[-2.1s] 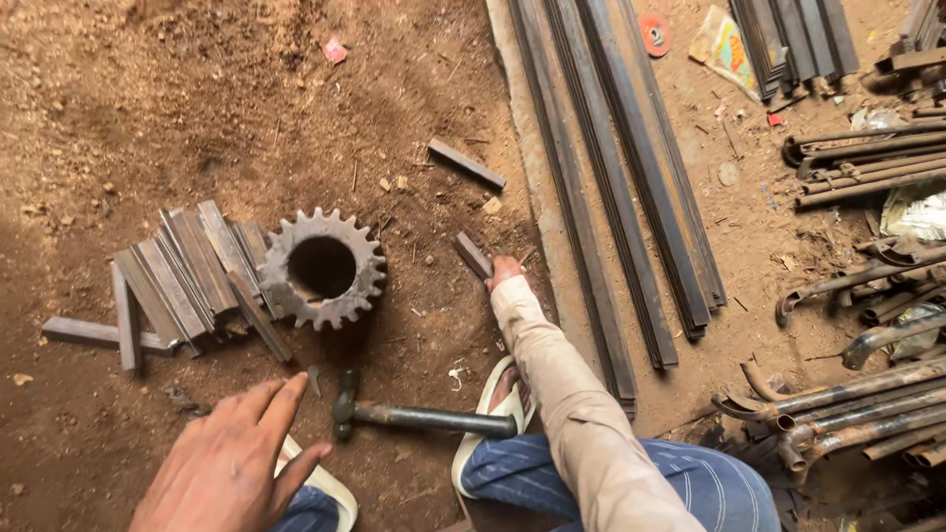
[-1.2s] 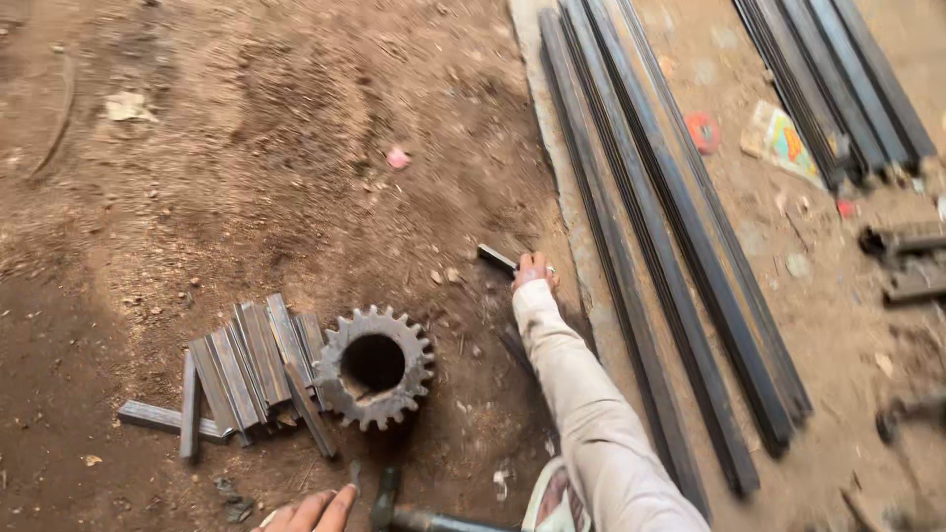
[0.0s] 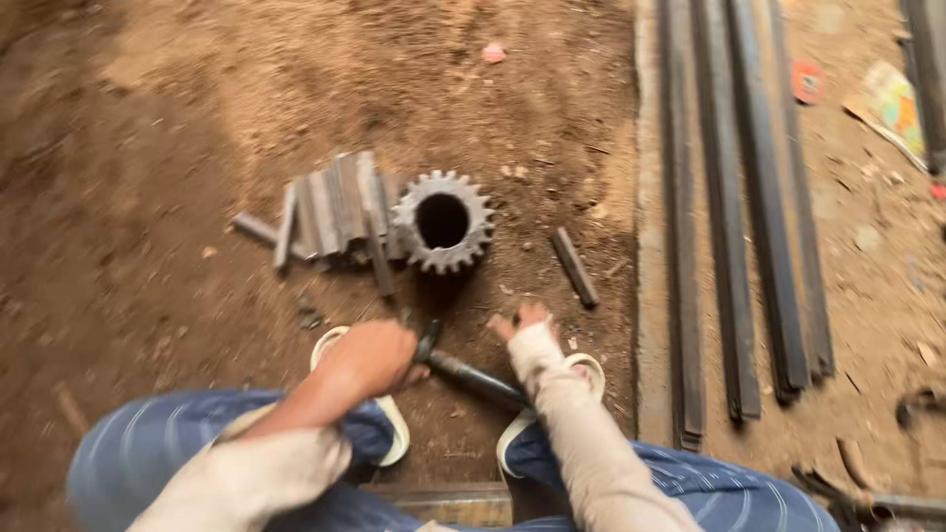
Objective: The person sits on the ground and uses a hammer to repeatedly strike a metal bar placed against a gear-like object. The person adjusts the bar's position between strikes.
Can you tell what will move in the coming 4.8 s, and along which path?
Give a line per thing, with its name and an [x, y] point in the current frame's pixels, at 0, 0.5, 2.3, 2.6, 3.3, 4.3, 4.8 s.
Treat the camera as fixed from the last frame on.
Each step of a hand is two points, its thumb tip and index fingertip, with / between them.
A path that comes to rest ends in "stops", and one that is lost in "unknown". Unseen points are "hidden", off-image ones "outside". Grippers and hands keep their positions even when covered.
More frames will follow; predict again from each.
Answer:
ball-peen hammer: [466, 372] [496, 366] [526, 353] [573, 316] [540, 270] [515, 271] [589, 285]
short angle-iron bar: [380, 265] [395, 246] [469, 253] [478, 268] [486, 266] stops
left hand: [421, 373]/[397, 359] [415, 264]/[384, 263] [489, 269]/[471, 266] [487, 281]/[465, 276] [493, 287]/[475, 285] [495, 285]/[487, 301] [496, 281]/[468, 283]
right hand: [504, 319]/[521, 307] [523, 376]/[528, 377] [514, 421]/[541, 414] [545, 377]/[554, 364] [510, 332]/[520, 325] [513, 320]/[521, 330] [550, 355]/[553, 333]

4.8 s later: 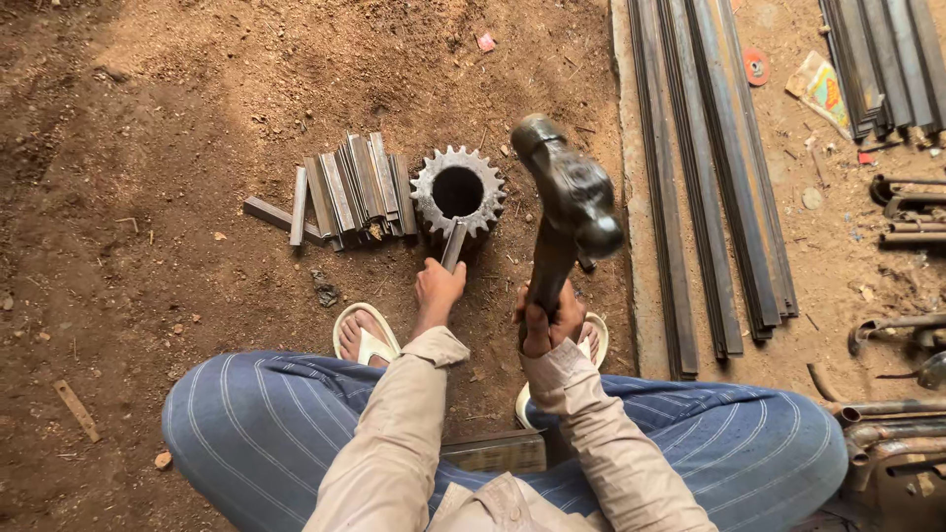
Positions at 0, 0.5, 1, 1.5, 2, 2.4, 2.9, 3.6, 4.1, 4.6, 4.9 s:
ball-peen hammer: [557, 244] [488, 251] [494, 251] [502, 251] [500, 250] [505, 256] [589, 208] [582, 175] [664, 187] [494, 231] [611, 205]
short angle-iron bar: [452, 250] [452, 247] [454, 195] [453, 212] [422, 227] [454, 237] stops
left hand: [463, 260]/[435, 265] [456, 260]/[438, 264] [467, 221]/[449, 201] [454, 235]/[451, 231] [444, 252]/[439, 249] [462, 260]/[445, 260] [458, 259]/[447, 274] [456, 272]/[433, 268] [457, 269]/[446, 276] stops
right hand: [531, 303]/[529, 288] [494, 299]/[502, 305] [498, 299]/[505, 304] [504, 295]/[504, 308] [503, 298]/[506, 312] [505, 298]/[507, 311] [548, 272]/[543, 261] [552, 260]/[553, 257] [564, 261]/[561, 228] [503, 282]/[505, 294] [554, 272]/[543, 252]

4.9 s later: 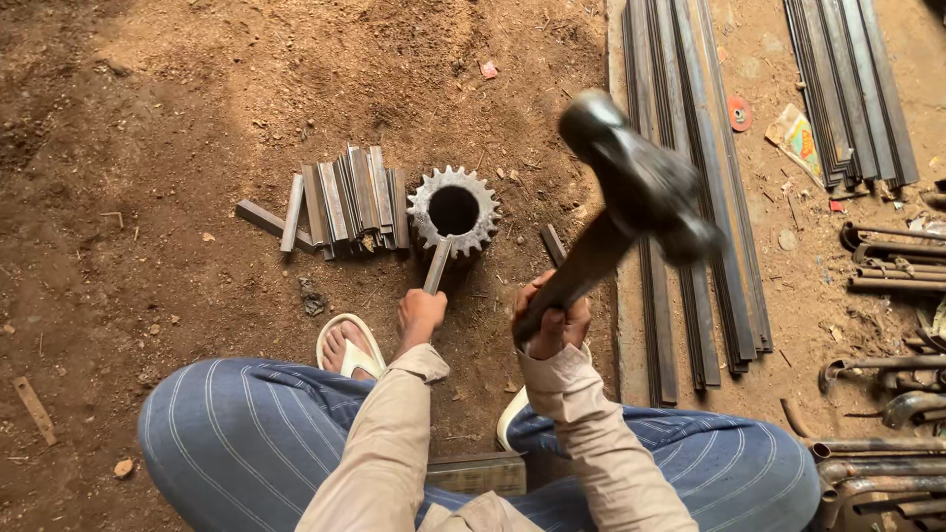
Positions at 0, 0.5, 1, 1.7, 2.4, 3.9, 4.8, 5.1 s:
ball-peen hammer: [603, 244] [499, 274] [509, 271] [509, 274] [516, 268] [508, 257] stops
short angle-iron bar: [438, 267] [434, 267] [448, 201] [454, 192] [458, 197] [449, 183] [442, 176] [450, 210]
left hand: [438, 294]/[429, 301] [439, 293]/[422, 290] [454, 216]/[459, 219] [454, 185]/[464, 197] [460, 240]/[451, 222] [446, 184]/[454, 189] [458, 191]/[464, 197] [456, 213]/[461, 212]
right hand: [545, 306]/[534, 285] [503, 322]/[506, 333] [509, 316]/[504, 337] [509, 314]/[501, 333] [506, 315]/[508, 331] [508, 308]/[517, 314] [503, 309]/[509, 321] [506, 312]/[512, 324]

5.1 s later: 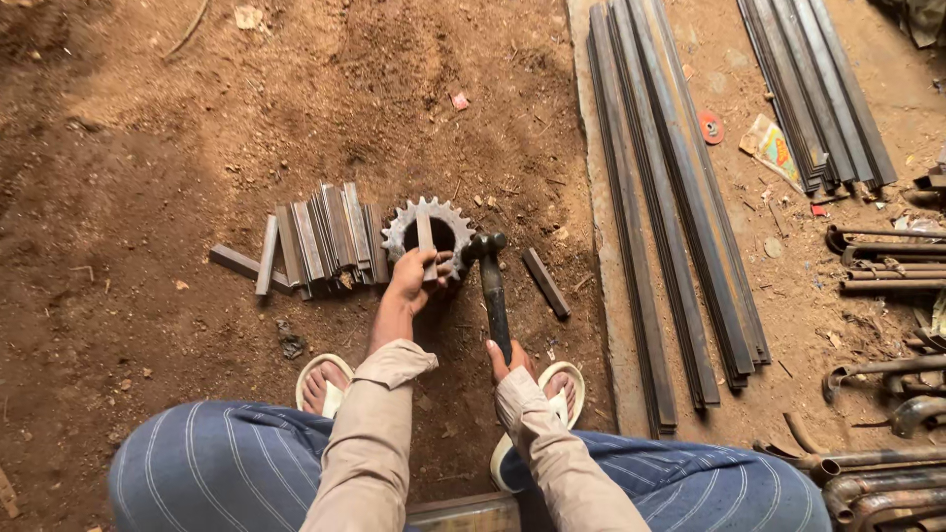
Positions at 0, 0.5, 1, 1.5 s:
left hand: [433, 250]/[438, 248] [427, 233]/[441, 237] [441, 256]/[433, 243] [440, 286]/[428, 267]

